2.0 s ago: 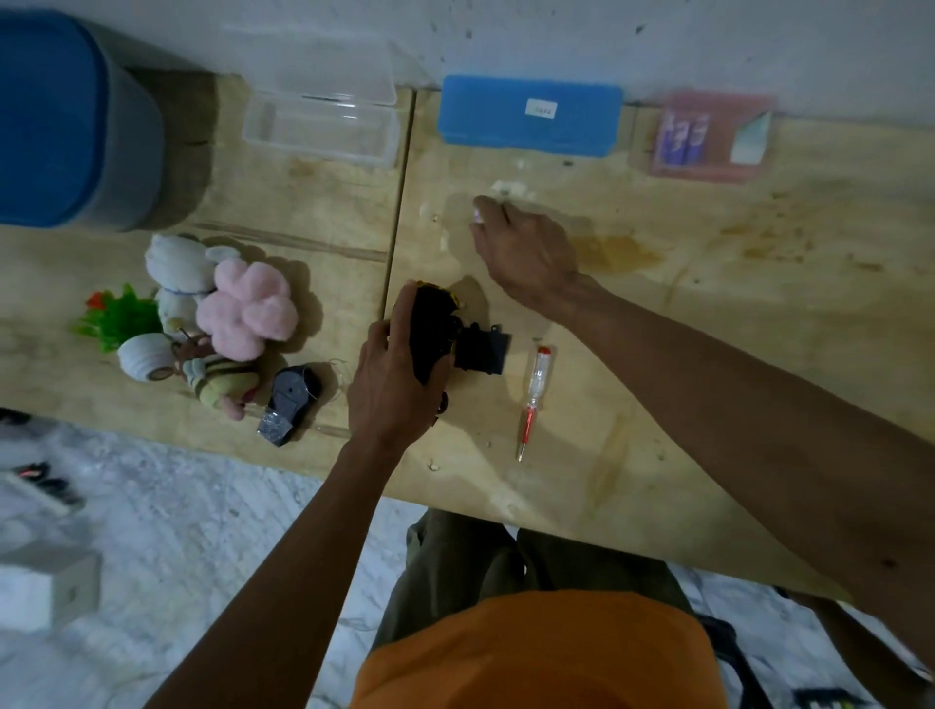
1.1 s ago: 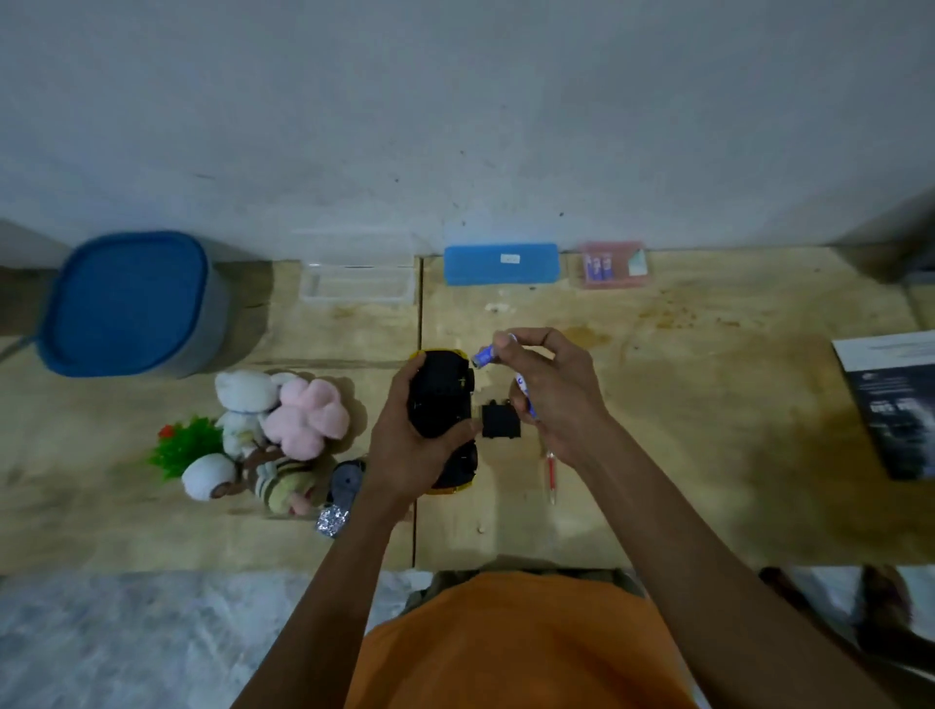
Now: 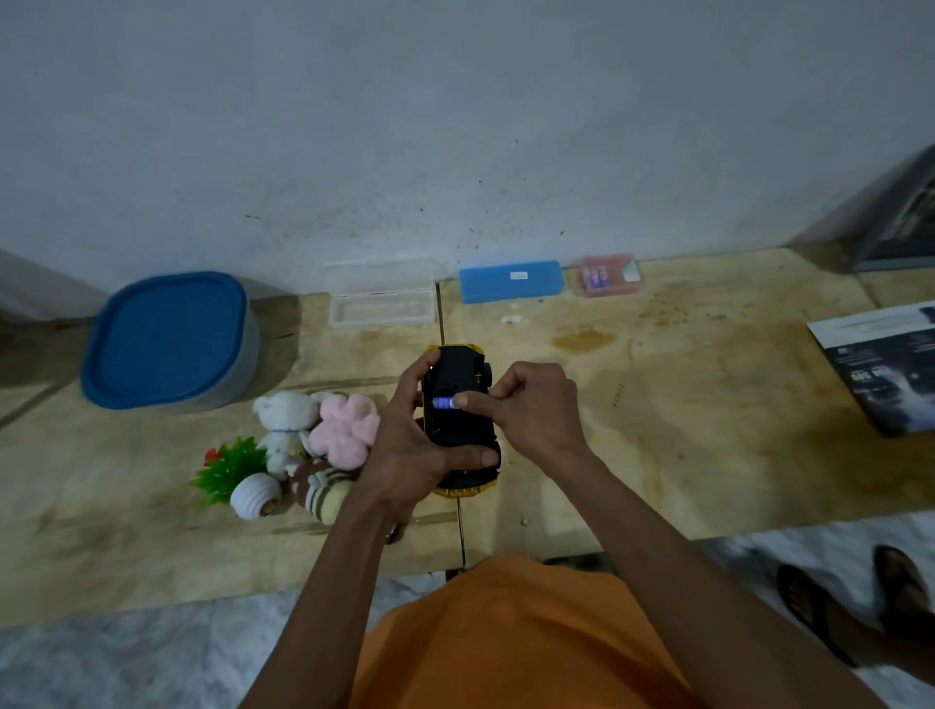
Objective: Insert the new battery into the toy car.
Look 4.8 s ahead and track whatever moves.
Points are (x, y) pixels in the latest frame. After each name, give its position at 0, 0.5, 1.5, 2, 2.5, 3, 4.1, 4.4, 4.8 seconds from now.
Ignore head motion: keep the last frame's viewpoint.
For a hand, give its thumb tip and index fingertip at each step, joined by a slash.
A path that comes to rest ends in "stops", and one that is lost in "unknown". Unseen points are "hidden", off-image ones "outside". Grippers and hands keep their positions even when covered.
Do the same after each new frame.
gold toy car with black underside: (460, 420) (452, 444) (478, 446) (465, 429) (459, 440) (465, 438) (486, 422) (493, 403) (490, 410)
blue and white battery: (450, 402) (449, 425) (458, 414) (463, 408) (455, 419) (459, 417) (480, 406) (489, 388) (486, 396)
blue and white battery: hidden (529, 421) (481, 434) (463, 422) (456, 432) (455, 432) (483, 417) (491, 398) (488, 406)
blue and white battery: hidden (542, 439) (528, 401) (520, 381) (515, 416) (468, 438) (484, 428) (493, 408) (491, 415)
left hand: (492, 467)/(451, 358) (484, 484)/(442, 384) (509, 487)/(474, 376) (497, 478)/(462, 371) (496, 489)/(453, 385) (488, 488)/(454, 380) (514, 461)/(473, 376) (523, 436)/(476, 362) (520, 442)/(474, 370)
right hand: (456, 395)/(491, 406) (529, 421)/(519, 414) (461, 424)/(449, 418) (494, 377)/(479, 375) (509, 395)/(513, 387) (476, 422)/(489, 422) (551, 403)/(554, 399) (533, 407)/(543, 394) (530, 412)/(543, 402)

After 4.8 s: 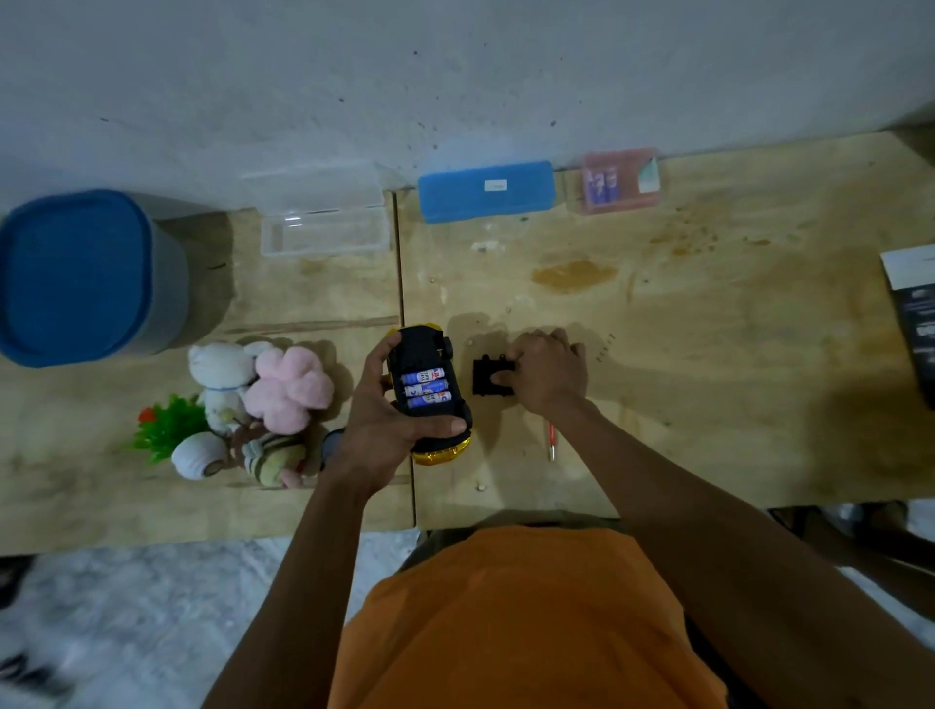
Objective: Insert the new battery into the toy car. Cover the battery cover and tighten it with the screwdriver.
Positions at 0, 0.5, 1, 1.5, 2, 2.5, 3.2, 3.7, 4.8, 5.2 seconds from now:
gold toy car with black underside: (428, 393) (408, 410) (385, 431) (358, 458) (352, 451) (364, 443) (378, 423) (425, 405) (369, 454) (367, 459)
blue and white battery: (424, 376) (401, 392) (366, 409) hidden hidden hidden hidden hidden hidden hidden
blue and white battery: (425, 387) (405, 404) (380, 423) hidden hidden hidden hidden hidden hidden hidden
blue and white battery: (428, 399) (408, 416) (384, 438) hidden hidden hidden hidden hidden hidden hidden
black battery cover: (494, 376) (487, 375) (397, 400) (358, 444) (350, 440) (369, 427) (377, 418) (423, 400) (367, 453) (364, 456)
red and clear screwdriver: (551, 436) (551, 436) (551, 436) (551, 436) (551, 436) (551, 436) (551, 436) (549, 406) (414, 370) (416, 373)
left hand: (459, 435)/(413, 339) (443, 455)/(391, 353) (416, 486)/(370, 360) (393, 529)/(346, 382) (386, 523)/(341, 375) (398, 512)/(355, 367) (412, 488)/(371, 356) (454, 464)/(419, 345) (407, 517)/(352, 378) (405, 523)/(350, 379)
right hand: (494, 371)/(513, 357) (502, 359)/(494, 363) (415, 369)/(417, 364) (371, 412)/(376, 406) (367, 414)/(373, 410) (375, 405)/(382, 386) (461, 353)/(450, 335) (547, 371)/(563, 386) (408, 371)/(448, 284) (407, 374)/(452, 289)

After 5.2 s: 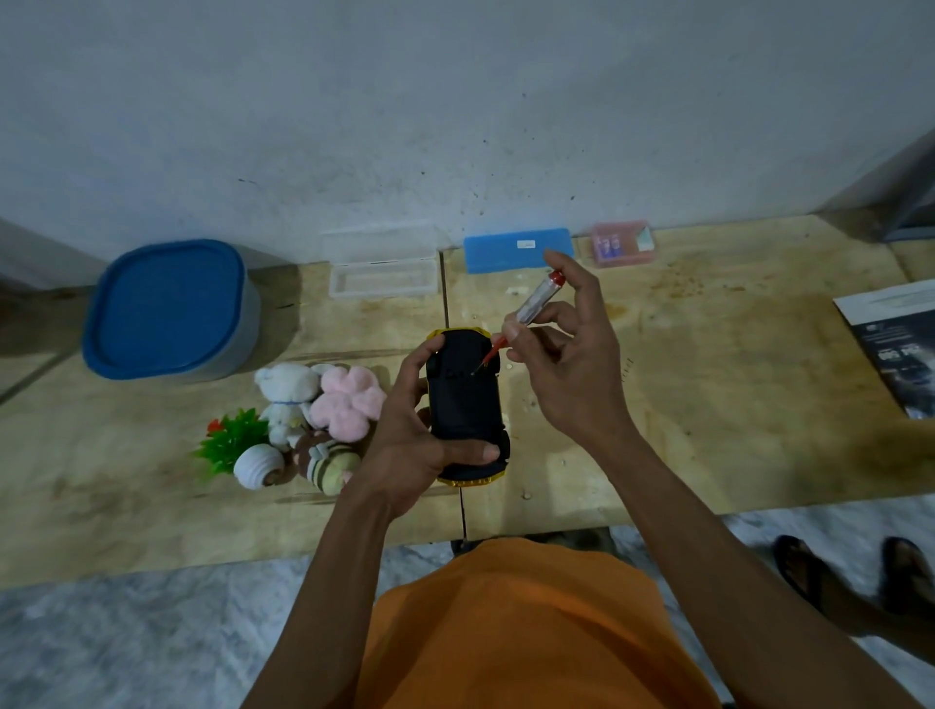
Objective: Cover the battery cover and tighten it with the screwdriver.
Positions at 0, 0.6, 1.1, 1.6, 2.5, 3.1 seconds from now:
gold toy car with black underside: (466, 406) (472, 401) (469, 400) (463, 406) (448, 417) (459, 429)
black battery cover: (466, 402) (472, 397) (469, 395) (463, 401) (446, 411) (459, 421)
red and clear screwdriver: (520, 319) (498, 314) (492, 312) (480, 320) (479, 335) (484, 349)
left hand: (499, 462)/(454, 342) (502, 456)/(460, 336) (499, 456)/(458, 335) (494, 462)/(452, 342) (479, 471)/(437, 350) (488, 455)/(442, 364)
right hand: (512, 322)/(548, 256) (495, 319)/(512, 245) (496, 301)/(507, 249) (489, 294)/(494, 256) (487, 314)/(509, 296) (497, 330)/(520, 299)

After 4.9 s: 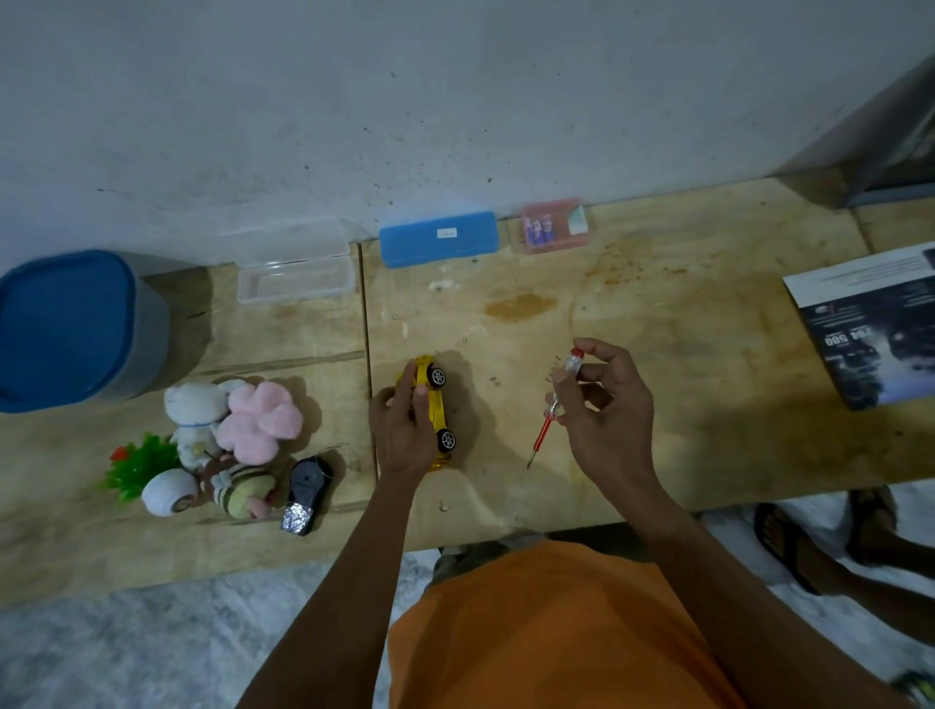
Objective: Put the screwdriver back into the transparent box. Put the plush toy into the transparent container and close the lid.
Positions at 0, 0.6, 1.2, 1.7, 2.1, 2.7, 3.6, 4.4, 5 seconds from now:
red and clear screwdriver: (555, 403) (563, 376) (441, 326) (259, 256) (275, 280) (281, 263) hidden hidden hidden
left hand: (421, 386)/(410, 363) (449, 386)/(434, 366) (417, 379)/(404, 358) (254, 295)/(216, 276) (278, 291)/(240, 280) (283, 286)/(220, 256) (281, 276)/(268, 257) (199, 389)/(185, 356) (3, 389)/outside
right hand: (561, 370)/(574, 345) (561, 346)/(568, 320) (443, 305)/(455, 300) (275, 266)/(276, 262) (302, 296)/(299, 288) (309, 248)/(304, 223) (333, 274)/(334, 261) (266, 371)/(258, 344) (93, 353)/(113, 331)

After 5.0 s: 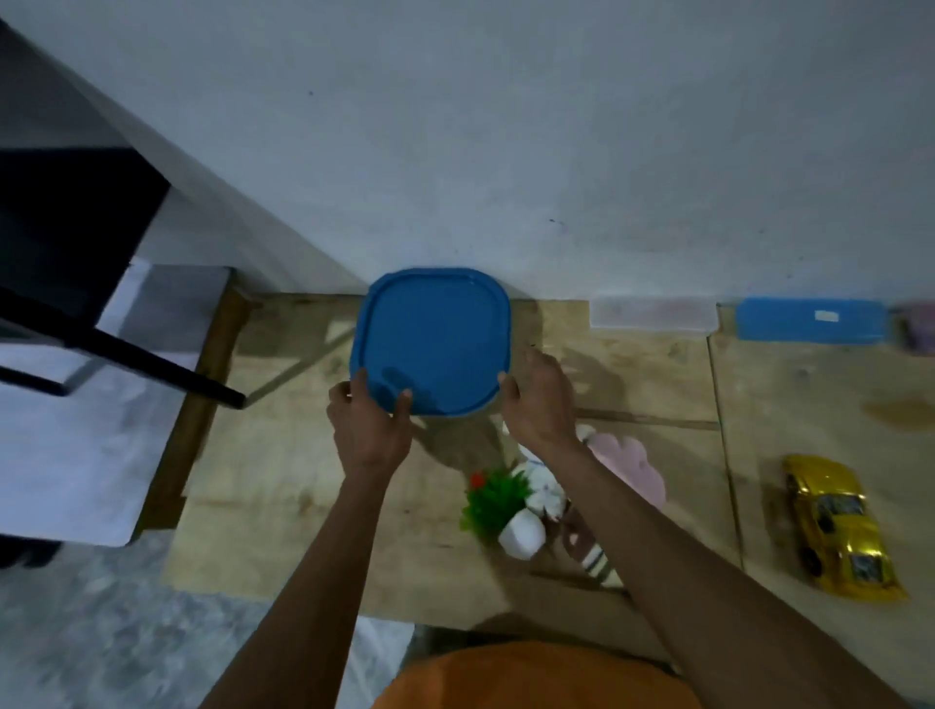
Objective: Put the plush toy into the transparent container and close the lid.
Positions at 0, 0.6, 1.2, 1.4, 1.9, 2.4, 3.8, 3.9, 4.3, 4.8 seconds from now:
blue square container lid: (432, 341) (431, 338) (431, 339) (430, 338) (383, 367) (350, 523) (372, 515) stops
white plush animal: (544, 477) (544, 477) (544, 477) (544, 477) (544, 477) (544, 477) (550, 457) (551, 451) (557, 436) (573, 410)
pink flower plush: (628, 468) (628, 468) (628, 468) (628, 468) (628, 468) (628, 468) (617, 470) (612, 460) (618, 443) (632, 420)
striped bee plush: (590, 548) (590, 548) (590, 548) (590, 548) (590, 548) (590, 548) hidden hidden (593, 503) (621, 477)
left hand: (406, 390)/(365, 372) (421, 354)/(362, 323) (421, 358)/(362, 324) (418, 359)/(360, 322) (387, 403)/(297, 347) (343, 555)/(272, 491) (549, 460)/(516, 419) (562, 451)/(530, 414) (586, 430)/(562, 406) (594, 398)/(566, 377)
right hand: (507, 375)/(516, 355) (483, 349)/(505, 335) (482, 346)/(503, 342) (485, 352)/(506, 344) (438, 389)/(486, 350) (393, 539)/(435, 501) (588, 488)/(634, 474) (590, 477)/(628, 462) (610, 448)/(635, 427) (640, 418)/(644, 407)

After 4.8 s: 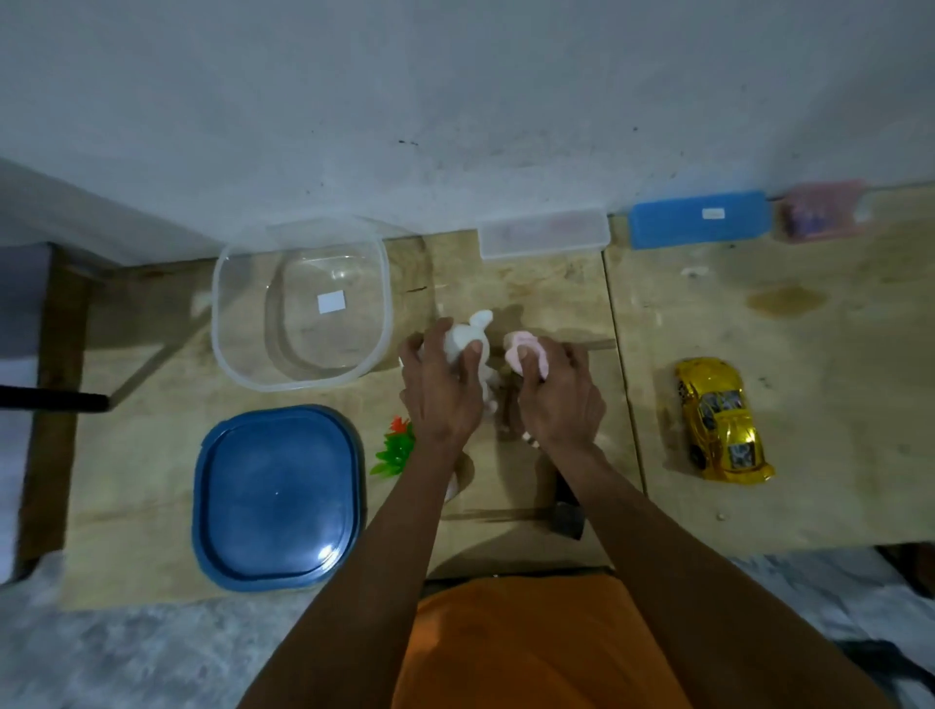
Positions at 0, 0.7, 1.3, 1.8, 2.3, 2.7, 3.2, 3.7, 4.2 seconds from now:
white plush animal: (466, 355) (277, 279) (290, 279) (280, 285) stops
pink flower plush: (527, 354) (311, 256) (330, 263) (337, 270) stops
striped bee plush: (522, 414) (301, 311) (325, 317) (342, 321) stops
small artificial plant in white pot: (405, 455) (405, 455) (405, 455) (405, 455) (405, 455) (433, 441) (429, 441) (244, 327) (286, 320)
black and silver toy gadget: (567, 510) (567, 510) (567, 510) (567, 510) (567, 510) (566, 479) (566, 461) (350, 318) hidden
left hand: (478, 342)/(451, 322) (261, 265)/(246, 254) (266, 275)/(261, 258) (259, 275)/(242, 249) (443, 440)/(378, 419) (469, 446)/(414, 415) (455, 453)/(401, 417) (268, 336)/(193, 311) (250, 306)/(251, 297)
right hand: (531, 354)/(536, 340) (296, 254)/(319, 239) (297, 275)/(328, 238) (365, 264)/(379, 224) (584, 451)/(625, 421) (545, 474)/(607, 447) (548, 467)/(589, 433) (324, 320)/(372, 270) (299, 297)/(318, 270)

